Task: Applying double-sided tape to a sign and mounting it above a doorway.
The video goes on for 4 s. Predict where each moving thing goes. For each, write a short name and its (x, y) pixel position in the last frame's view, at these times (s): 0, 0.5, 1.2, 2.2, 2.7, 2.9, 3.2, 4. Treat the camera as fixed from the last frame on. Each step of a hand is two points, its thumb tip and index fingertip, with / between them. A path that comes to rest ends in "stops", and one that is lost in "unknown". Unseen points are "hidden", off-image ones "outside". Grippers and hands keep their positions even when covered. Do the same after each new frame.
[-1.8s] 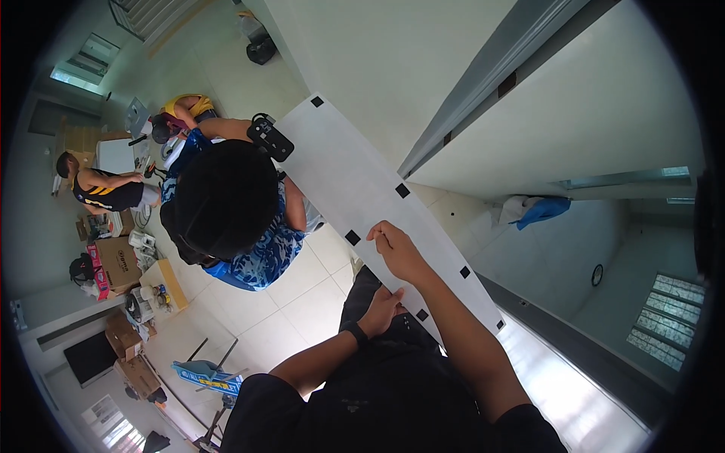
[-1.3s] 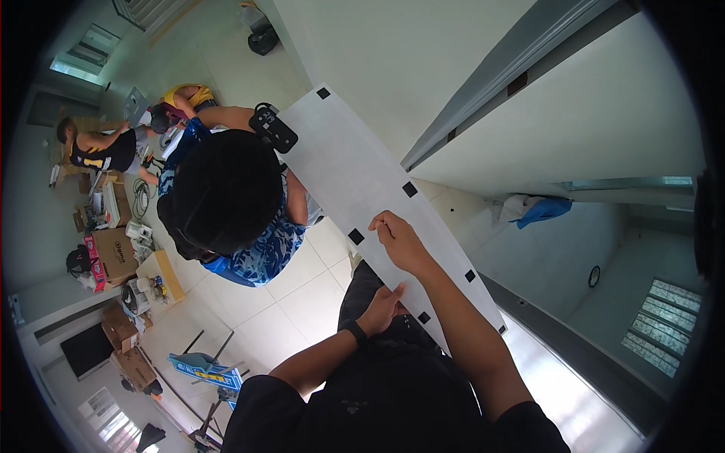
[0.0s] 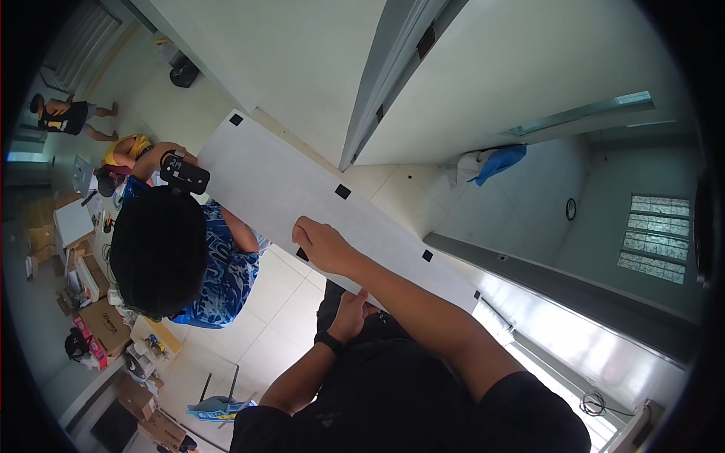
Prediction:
long blue room sign with white back: (326, 223) (330, 229) (359, 232) (385, 225) (378, 227) (397, 226) (431, 241) (513, 317)
left hand: (365, 288)/(375, 284) (371, 292)/(380, 289) (393, 301)/(399, 297) (412, 293)/(415, 290) (422, 292)/(425, 282) (441, 295)/(444, 287) (453, 297)/(449, 293) (496, 313)/(504, 286)
right hand: (295, 229)/(299, 237) (305, 238)/(301, 237) (272, 180)/(278, 177) (222, 200)/(211, 167) (408, 298)/(409, 274) (444, 324)/(452, 305) (469, 319)/(475, 306) (551, 372)/(559, 365)

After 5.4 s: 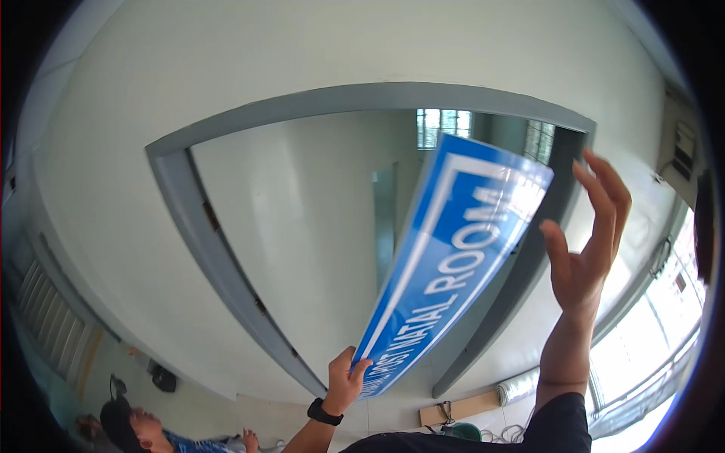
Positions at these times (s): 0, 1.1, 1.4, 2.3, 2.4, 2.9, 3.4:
long blue room sign with white back: (415, 320) (410, 338) (392, 332) (397, 284) (409, 281) (408, 140) (429, 163)
left hand: (367, 357)/(363, 356) (365, 342)/(351, 339) (360, 393)/(353, 388) (211, 306)/(205, 296) (211, 307)/(202, 294) (116, 213)/(106, 204) (122, 224)/(108, 212)
right hand: (537, 224)/(571, 172) (602, 214)/(596, 217) (534, 194)/(537, 194) (639, 210)/(627, 204) (630, 216)/(619, 214) (629, 163)/(630, 147) (622, 172)/(624, 161)

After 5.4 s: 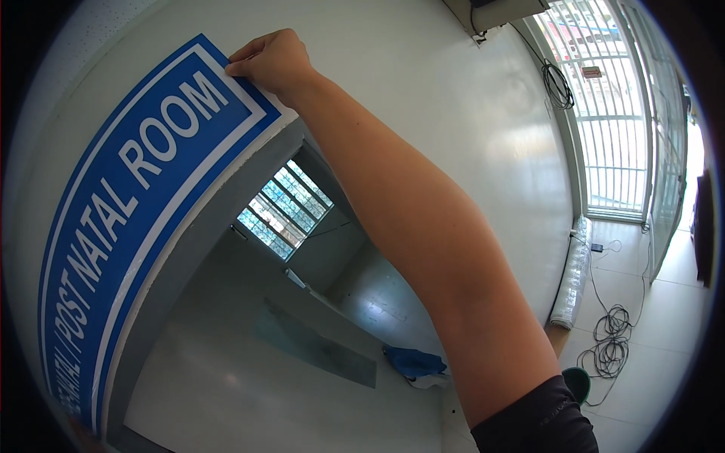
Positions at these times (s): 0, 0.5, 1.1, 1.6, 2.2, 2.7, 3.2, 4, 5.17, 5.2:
long blue room sign with white back: (93, 238) (88, 273) (84, 284) (81, 280) (90, 282) (90, 280) (90, 283) (93, 273) (94, 264) (94, 264)
right hand: (233, 71)/(237, 63) (235, 63)/(237, 57) (253, 56)/(260, 48) (256, 56)/(260, 47) (277, 43)/(281, 38) (284, 39)/(288, 36) (291, 36)/(293, 34) (304, 33)/(306, 28) stops

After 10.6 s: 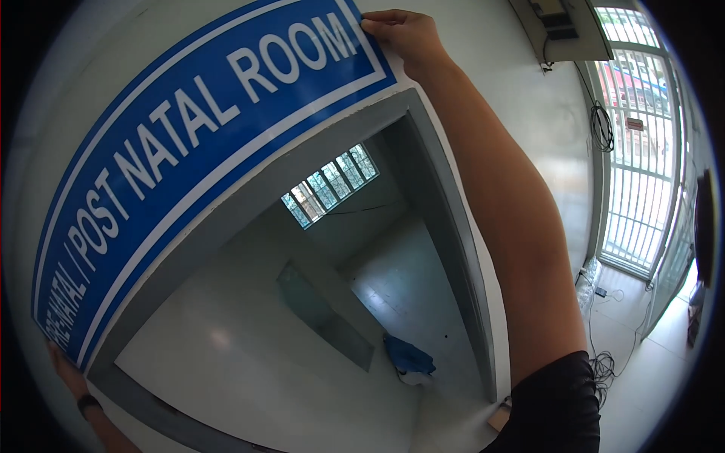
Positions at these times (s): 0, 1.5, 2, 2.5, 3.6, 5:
long blue room sign with white back: (119, 187) (128, 193) (152, 157) (153, 161) (127, 196) (127, 194)
right hand: (364, 26)/(366, 23) (397, 25)/(396, 18) unknown

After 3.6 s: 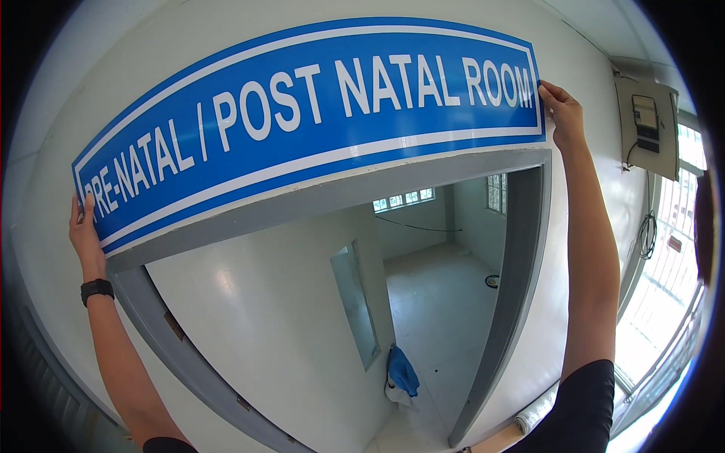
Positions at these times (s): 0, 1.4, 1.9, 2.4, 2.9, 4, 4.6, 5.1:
left hand: (89, 195)/(78, 197) (90, 194)/(80, 195) (90, 193)/(80, 195) (91, 192)/(81, 181) unknown
right hand: (541, 87)/(539, 84) (539, 88)/(538, 83) (538, 88)/(538, 84) (529, 90)/(536, 82) (392, 98)/(397, 61) (390, 99)/(383, 66) (393, 100)/(385, 67) (394, 95)/(386, 59)

